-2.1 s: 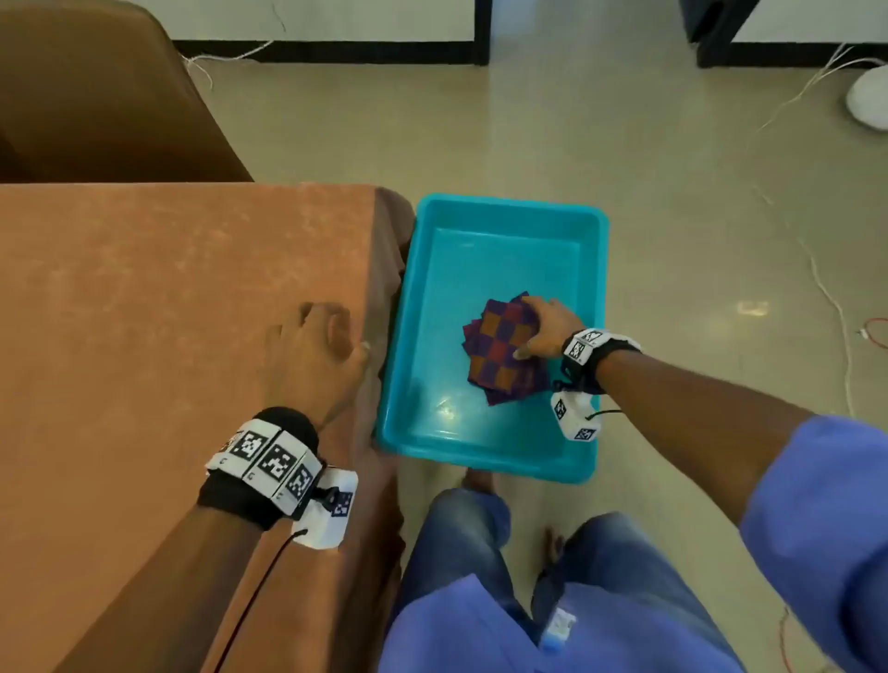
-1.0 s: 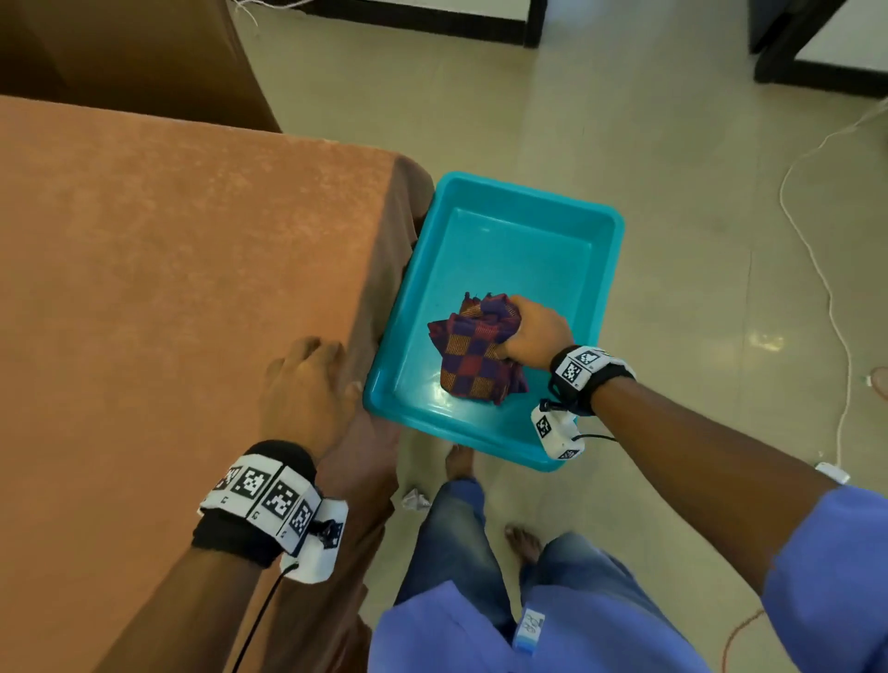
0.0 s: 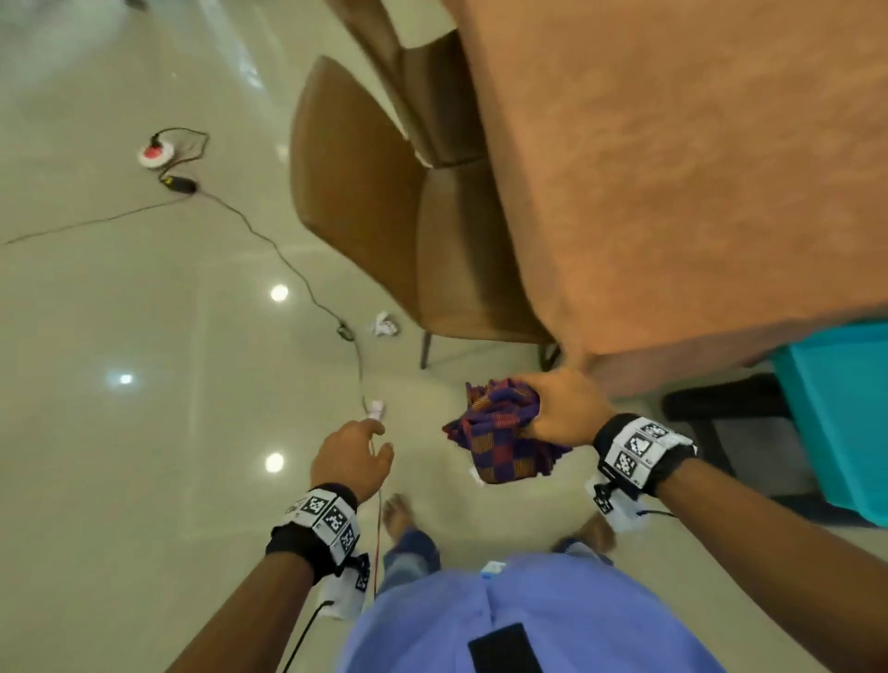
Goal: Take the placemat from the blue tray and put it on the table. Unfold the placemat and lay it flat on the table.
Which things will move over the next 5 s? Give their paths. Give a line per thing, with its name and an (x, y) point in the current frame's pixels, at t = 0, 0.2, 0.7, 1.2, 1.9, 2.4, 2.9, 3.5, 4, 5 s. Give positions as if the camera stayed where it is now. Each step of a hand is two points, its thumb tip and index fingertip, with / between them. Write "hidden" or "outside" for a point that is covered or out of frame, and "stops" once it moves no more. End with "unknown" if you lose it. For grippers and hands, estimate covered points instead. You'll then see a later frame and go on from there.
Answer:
stack of folded checkered placemats: (502, 432) (370, 384) (228, 180) (275, 60) outside outside (716, 6) (715, 17) stops
left hand: (389, 442)/(383, 429) (264, 425)/(264, 415) (175, 180)/(179, 174) (240, 40)/(251, 32) (320, 2)/(347, 8) outside outside outside outside outside
right hand: (504, 427)/(504, 400) (367, 382)/(372, 360) (216, 162)/(233, 142) (275, 37)/(290, 26) outside outside (699, 5)/outside outside/(721, 1) outside outside

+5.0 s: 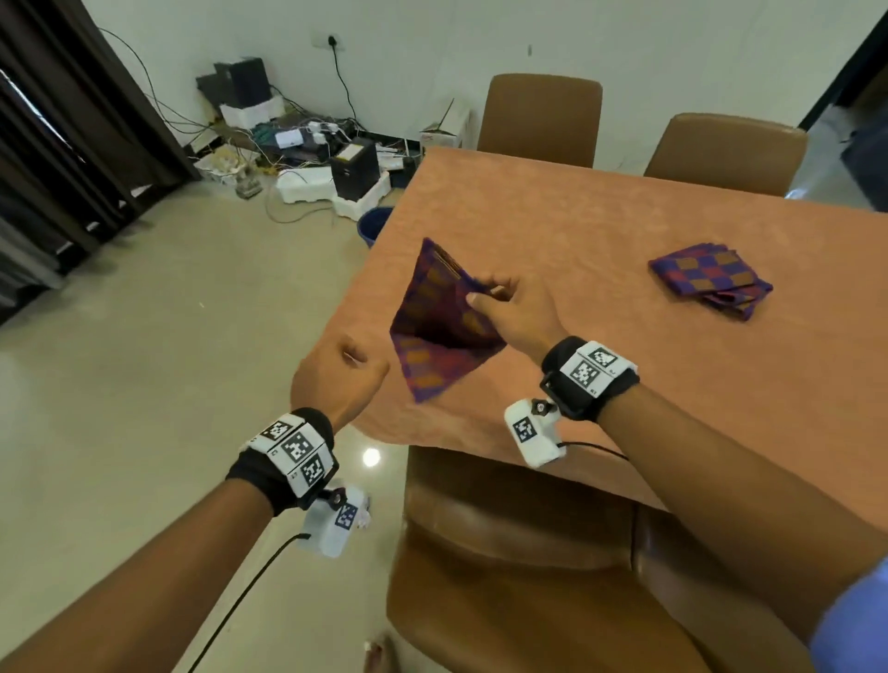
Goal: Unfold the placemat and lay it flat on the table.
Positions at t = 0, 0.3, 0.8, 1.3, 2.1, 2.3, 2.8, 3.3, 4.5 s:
purple and orange checkered placemat: (441, 322) (425, 357) (432, 344) (418, 278) (426, 314) (425, 309) (471, 286) (561, 336) (554, 343)
left hand: (384, 361)/(369, 363) (357, 321)/(358, 303) (396, 265)/(410, 279) (397, 176)/(409, 192) (427, 354)/(430, 357) (421, 311)/(422, 311) (464, 322)/(472, 285) (471, 376)/(485, 353) (462, 284)/(474, 265)
right hand: (471, 297)/(467, 287) (406, 297)/(389, 285) (444, 271)/(423, 257) (472, 260)/(474, 261) (485, 297)/(475, 297) (466, 303)/(460, 287) (535, 282)/(523, 280) (632, 371)/(623, 353) (523, 328)/(547, 304)

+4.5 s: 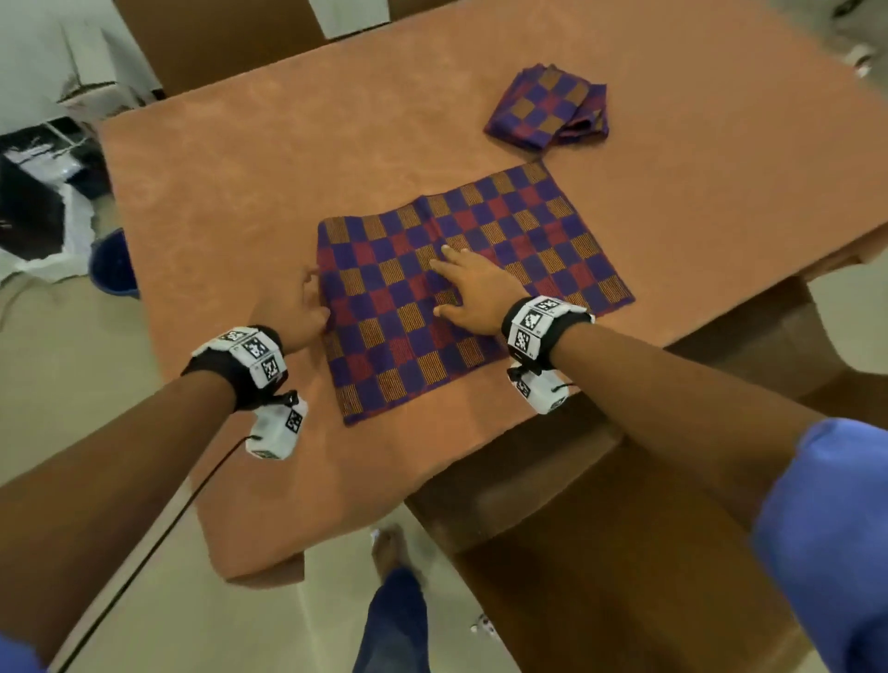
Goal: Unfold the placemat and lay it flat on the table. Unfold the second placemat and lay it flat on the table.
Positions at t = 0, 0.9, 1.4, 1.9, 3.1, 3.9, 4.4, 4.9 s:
purple and orange checkered placemat: (458, 284) (450, 301) (444, 308) (436, 295) stops
left hand: (326, 307)/(318, 271) (283, 263)/(285, 243) (429, 346)/(439, 271) (425, 329)/(441, 257) outside outside outside outside
right hand: (436, 308)/(436, 259) (424, 346)/(430, 293) (507, 243)/(519, 210) (539, 144)/(546, 127) outside outside outside outside

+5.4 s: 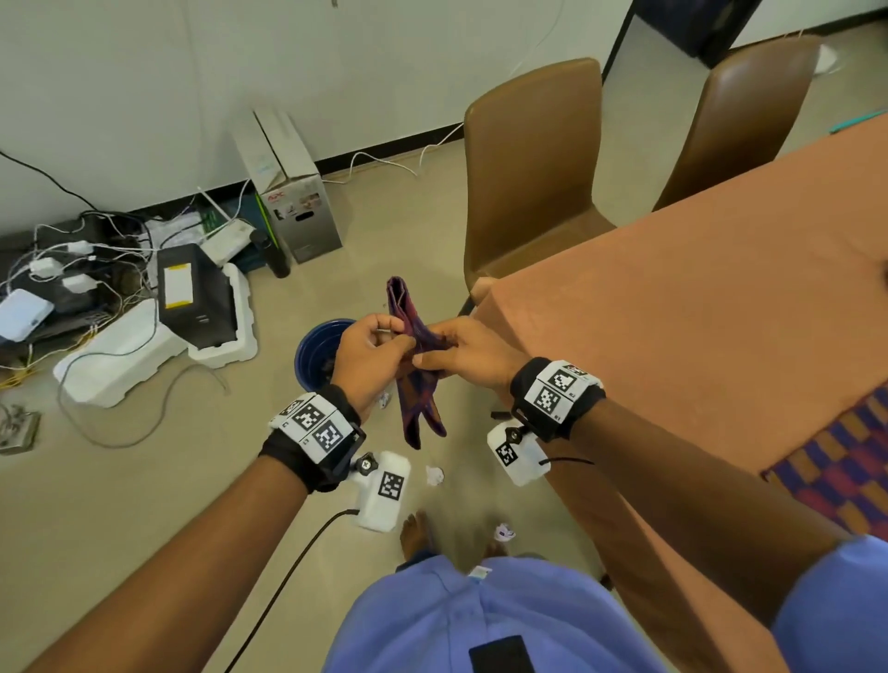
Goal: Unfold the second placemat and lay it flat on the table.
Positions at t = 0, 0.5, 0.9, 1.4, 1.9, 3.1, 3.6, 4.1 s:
purple and orange checkered placemat: (415, 364) (386, 345) (476, 289) (553, 234) (601, 344) (704, 301) (742, 302) (728, 289)
left hand: (411, 340)/(409, 329) (374, 343)/(355, 311) (439, 346)/(414, 266) (529, 272)/(529, 268) (673, 379)/(639, 362) (790, 171)/(798, 155) (662, 252)/(660, 238) (659, 239)/(667, 227)
right hand: (411, 354)/(408, 357) (395, 323)/(398, 337) (493, 233)/(484, 242) (636, 135)/(613, 150) (692, 303)/(681, 297) (877, 270)/(880, 264) (780, 373)/(795, 377) (734, 389)/(752, 373)

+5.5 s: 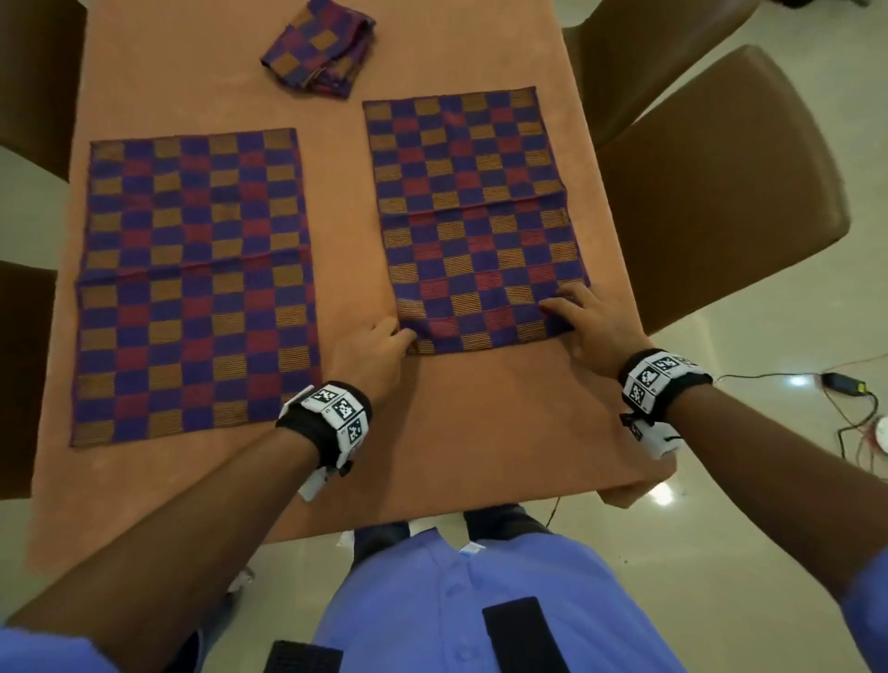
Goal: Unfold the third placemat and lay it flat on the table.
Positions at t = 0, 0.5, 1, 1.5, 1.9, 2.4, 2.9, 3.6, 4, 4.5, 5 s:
purple and orange checkered placemat: (472, 215) (489, 235) (488, 254) (514, 57) stops
left hand: (390, 360)/(401, 347) (419, 372)/(423, 371) (466, 386)/(462, 383) (777, 286)/(775, 276) (860, 206)/(851, 197) (803, 40)/(796, 32) outside outside outside outside outside/(450, 23)
right hand: (562, 341)/(547, 304) (595, 344)/(587, 337) (606, 383)/(601, 382) (850, 231)/(831, 235) (869, 192)/(840, 193) (807, 23)/(783, 20) outside outside outside outside outside

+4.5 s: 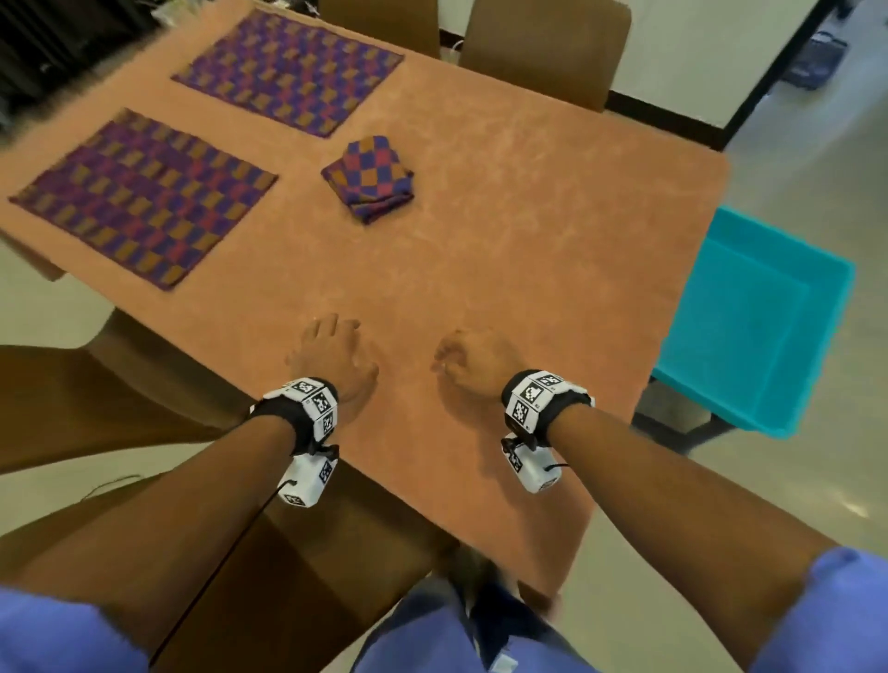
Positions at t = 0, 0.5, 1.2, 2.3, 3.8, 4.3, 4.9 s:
purple and orange checkered placemat: hidden (360, 153) (362, 156) (269, 201) (329, 324) (293, 293) (283, 291)
left hand: (380, 365)/(355, 329) (342, 317)/(322, 285) (341, 316)/(325, 284) (215, 224)/(233, 194) (289, 318)/(294, 266) (235, 320)/(197, 274) (300, 373)/(281, 342)
right hand: (446, 362)/(441, 358) (373, 210)/(370, 203) (359, 190)/(374, 194) (317, 148)/(294, 143) (354, 279)/(352, 269) (318, 181)/(318, 183) (351, 329)/(328, 288)

